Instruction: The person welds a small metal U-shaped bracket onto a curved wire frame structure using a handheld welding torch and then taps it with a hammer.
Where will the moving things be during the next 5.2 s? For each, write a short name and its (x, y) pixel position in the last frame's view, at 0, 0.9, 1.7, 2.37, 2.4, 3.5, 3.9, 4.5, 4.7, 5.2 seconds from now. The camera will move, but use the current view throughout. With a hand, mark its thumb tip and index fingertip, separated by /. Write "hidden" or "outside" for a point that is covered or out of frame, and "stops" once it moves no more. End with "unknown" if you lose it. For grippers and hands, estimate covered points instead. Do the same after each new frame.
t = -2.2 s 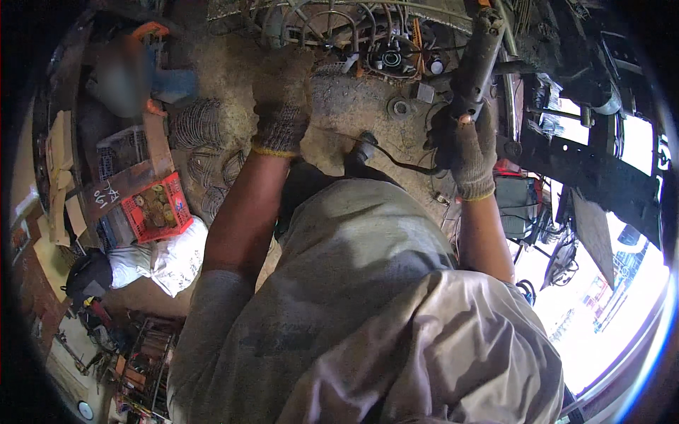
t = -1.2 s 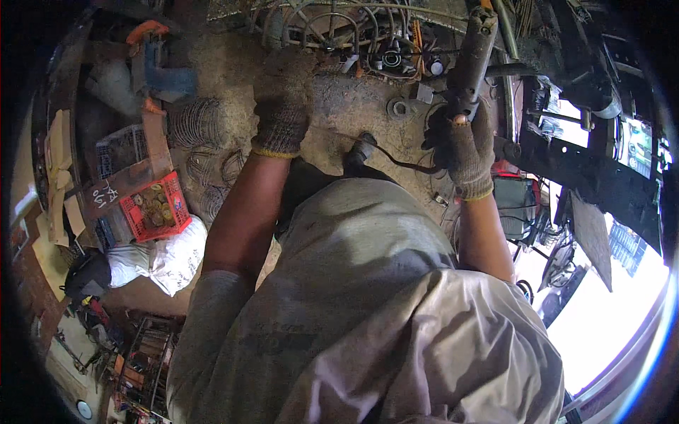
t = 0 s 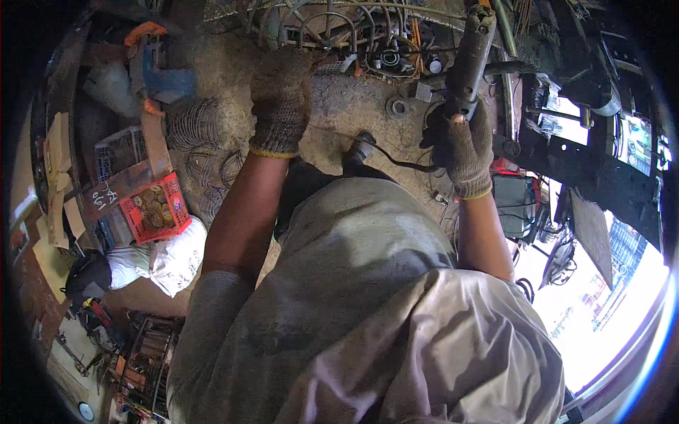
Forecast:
left hand: (305, 67)/(304, 56) (302, 65)/(301, 56) (304, 72)/(308, 59) (316, 67)/(320, 52) (316, 65)/(320, 50) (298, 72)/(299, 62) (299, 73)/(297, 58) (297, 73)/(297, 59) (299, 76)/(300, 63) (300, 82)/(297, 65)
right hand: (453, 113)/(450, 95) (450, 112)/(446, 95) (446, 116)/(449, 96) (457, 118)/(460, 90) (455, 117)/(463, 88) (441, 117)/(441, 96) (439, 117)/(439, 98) (451, 120)/(448, 94) (445, 122)/(443, 95) (439, 125)/(440, 101)

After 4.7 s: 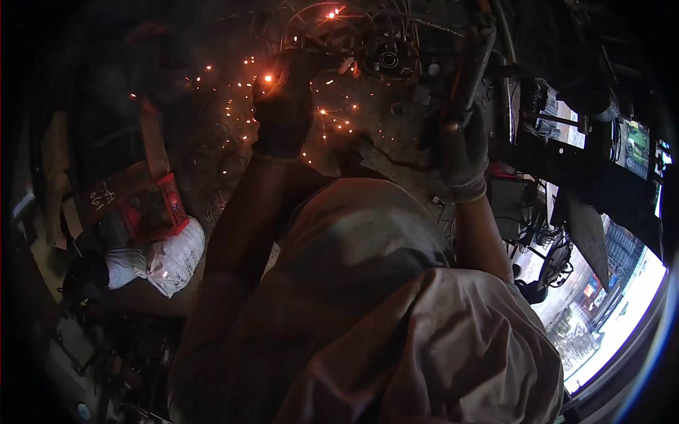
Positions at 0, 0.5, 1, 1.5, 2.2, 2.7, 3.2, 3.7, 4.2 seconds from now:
left hand: (304, 72)/(305, 59) (305, 78)/(302, 61) (309, 75)/(298, 51) (306, 75)/(302, 52) (301, 76)/(308, 62) (299, 77)/(303, 61) (297, 72)/(303, 51) (317, 61)/(314, 59) (311, 74)/(309, 62)

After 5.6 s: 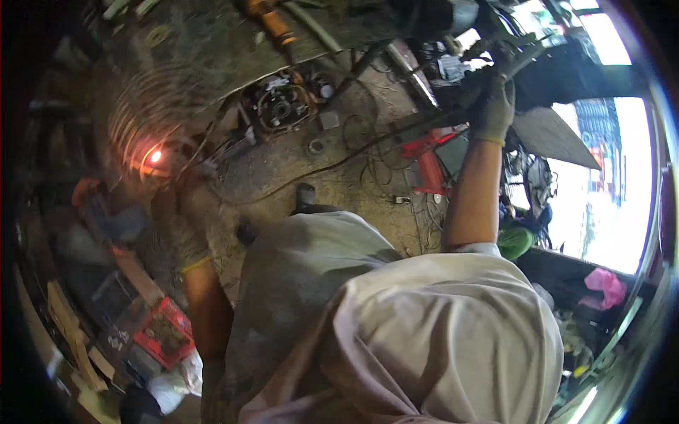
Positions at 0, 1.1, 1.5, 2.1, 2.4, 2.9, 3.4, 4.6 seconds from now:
welding electrode holder: (509, 70) (469, 40) stops
metal-handled hammer: (308, 21) (308, 21) (308, 21) (320, 10) (319, 5) (329, 6) (237, 151) (328, 20)
curved wire cage frame: (161, 119) (167, 119) (170, 119) (173, 114) (178, 128) (179, 135) (184, 130) (184, 127)
small U-shaped metal bracket: (143, 162) (147, 165) (148, 165) (154, 154) (158, 151) (161, 150) (167, 144) (168, 144)
left hand: (184, 184)/(181, 170) (169, 191)/(168, 182) (170, 192)/(168, 182) (188, 183)/(187, 170) (184, 182)/(187, 176) (194, 185)/(184, 178) (198, 182)/(190, 177) (196, 182)/(193, 177)
right hand: (499, 75)/(494, 67) (471, 46)/(457, 38) (452, 68)/(458, 59) (321, 25)/(335, 17) (326, 26)/(330, 16) (333, 38)/(334, 43) (250, 187)/(251, 158) (330, 52)/(349, 47)

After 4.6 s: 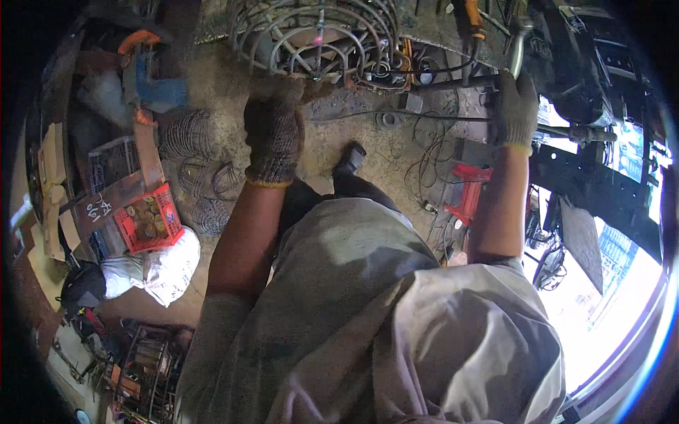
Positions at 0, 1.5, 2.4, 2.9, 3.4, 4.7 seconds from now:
welding electrode holder: (587, 134) (587, 134) (552, 151) (555, 130) (598, 150) (481, 83)
metal-handled hammer: (519, 45) (508, 69) stops
curved wire cage frame: (316, 30) (316, 25) (314, 12) (311, 10) (316, 15) (313, 22)
left hand: (296, 93)/(292, 85) (301, 95)/(296, 82) (290, 93)/(277, 72) (288, 101)/(289, 84) (281, 75)/(277, 57) (294, 76)/(301, 75)
right hand: (503, 70)/(511, 73) (345, 80)/(345, 83) (544, 154)/(555, 154) (556, 125)/(555, 123) (571, 134)/(578, 137) (448, 129)/(466, 105)

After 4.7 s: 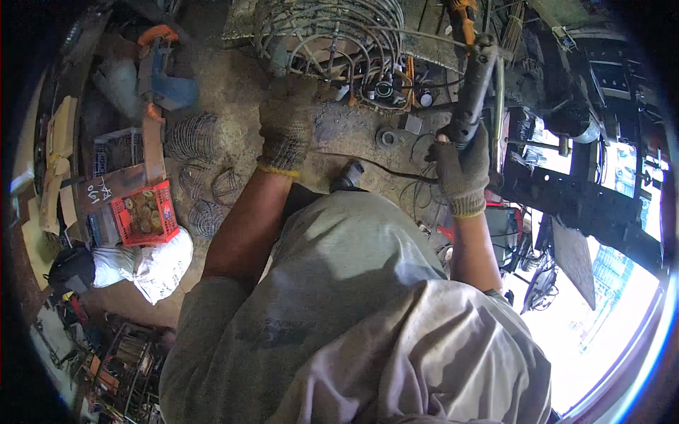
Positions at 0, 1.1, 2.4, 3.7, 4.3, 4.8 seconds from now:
welding electrode holder: (472, 93) (439, 92) (448, 93) (459, 97) (481, 105) (586, 198)
curved wire cage frame: (329, 34) (328, 42) (329, 38) (323, 40) (324, 41) (335, 22)
small U-shaped metal bracket: (301, 46) (303, 42) (304, 39) (297, 41) (297, 41) (288, 36)
left hand: (307, 80)/(313, 81) (308, 83)/(308, 78) (315, 91)/(314, 81) (297, 94)/(298, 78) (306, 90)/(304, 82) (290, 89)/(297, 81)
right hand: (442, 136)/(459, 116) (419, 141)/(441, 117) (419, 141)/(449, 114) (414, 139)/(447, 115) (448, 141)/(461, 123) (575, 195)/(576, 188)

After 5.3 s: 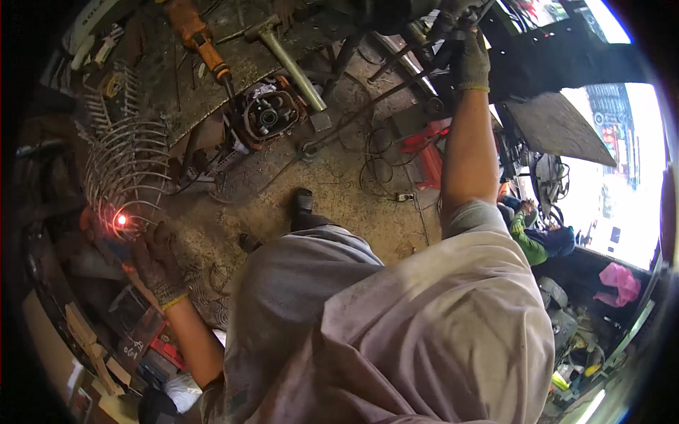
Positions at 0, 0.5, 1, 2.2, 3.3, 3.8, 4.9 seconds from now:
welding electrode holder: (467, 26) (451, 17) (430, 19) stops
metal-handled hammer: (282, 56) (282, 56) (282, 56) (169, 216) (183, 201) (211, 147) (216, 185)
curved wire cage frame: (127, 170) (135, 176) (128, 174) (149, 175) (145, 177) (135, 171) (135, 171)
small U-shaped metal bracket: (115, 220) (121, 222) (117, 224) (141, 192) (140, 195) (148, 247) (103, 221)
left hand: (138, 254)/(140, 230) (145, 240)/(147, 229) (142, 240)/(139, 229) (172, 222)/(166, 214) (166, 224)/(168, 219) (147, 266)/(137, 262) (109, 241)/(104, 233)
right hand: (467, 30)/(463, 27) (448, 26)/(439, 14) (351, 61)/(369, 35) (195, 234)/(190, 207) (203, 226)/(206, 203) (227, 181)/(236, 178) (230, 223)/(236, 210)

